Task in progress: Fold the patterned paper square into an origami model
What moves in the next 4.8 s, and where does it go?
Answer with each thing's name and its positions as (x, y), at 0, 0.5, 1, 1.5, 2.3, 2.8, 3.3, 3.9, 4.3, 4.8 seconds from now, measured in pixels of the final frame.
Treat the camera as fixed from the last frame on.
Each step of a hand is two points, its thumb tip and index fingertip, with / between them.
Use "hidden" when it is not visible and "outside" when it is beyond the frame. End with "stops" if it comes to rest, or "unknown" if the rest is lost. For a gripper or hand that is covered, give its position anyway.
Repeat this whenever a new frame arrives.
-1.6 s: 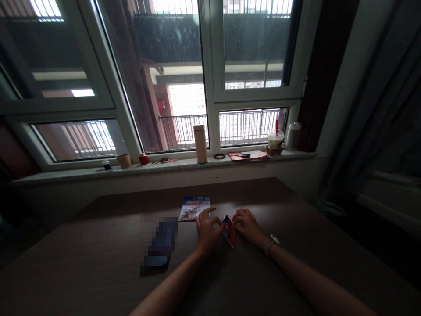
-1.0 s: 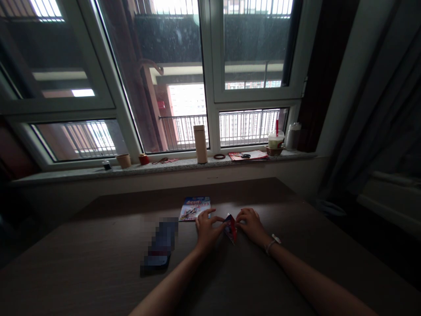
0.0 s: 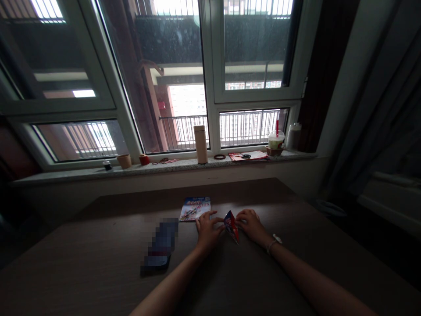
right hand: (236, 221)/(235, 223) (233, 225)/(231, 226) (232, 228)/(230, 228) (235, 225)/(233, 225) (233, 225)/(232, 226) (235, 225)/(233, 225) (234, 224)/(234, 225) (226, 227)/(234, 226) (229, 242)/(234, 226) (231, 249)/(233, 226)

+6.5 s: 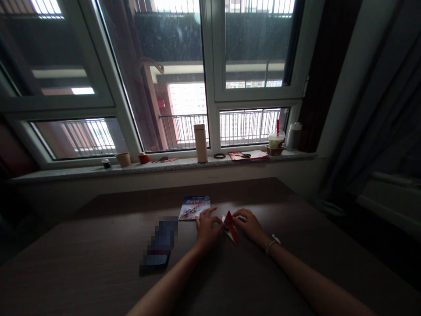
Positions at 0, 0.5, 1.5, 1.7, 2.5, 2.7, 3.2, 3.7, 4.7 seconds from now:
red patterned origami paper: (230, 226) (229, 229) (230, 235) (231, 237) (232, 244) (232, 244) (231, 244) (228, 228) (227, 229)
left hand: (223, 224)/(224, 226) (223, 225)/(224, 225) (225, 226)/(226, 226) (226, 227)/(226, 228) (226, 226)/(225, 224) (226, 226)/(226, 224) (224, 223)/(225, 223) (222, 220)/(224, 215) (224, 231)/(224, 228)
right hand: (233, 216)/(232, 220) (232, 221)/(231, 223) (230, 223)/(231, 225) (229, 223)/(230, 224) (229, 229)/(229, 229) (229, 229)/(229, 228) (229, 230)/(228, 230) (232, 224)/(231, 223) (231, 226)/(231, 226)

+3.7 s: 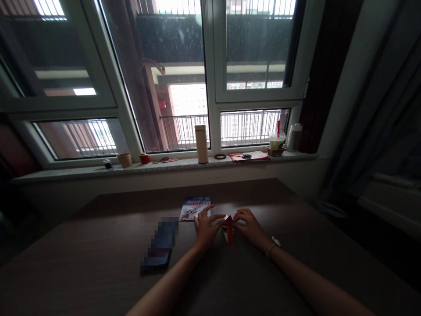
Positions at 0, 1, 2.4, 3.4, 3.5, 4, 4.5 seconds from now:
left hand: (222, 221)/(224, 216) (225, 232)/(225, 228) (223, 228)/(224, 225) (221, 230)/(222, 228) (222, 231)/(222, 229) (222, 229)/(222, 227) (225, 234)/(223, 226)

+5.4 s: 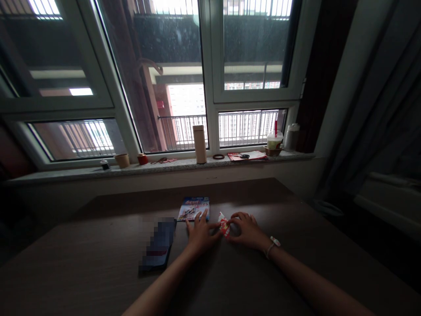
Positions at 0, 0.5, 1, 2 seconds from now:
right hand: (228, 241)/(227, 226) (229, 228)/(229, 227) stops

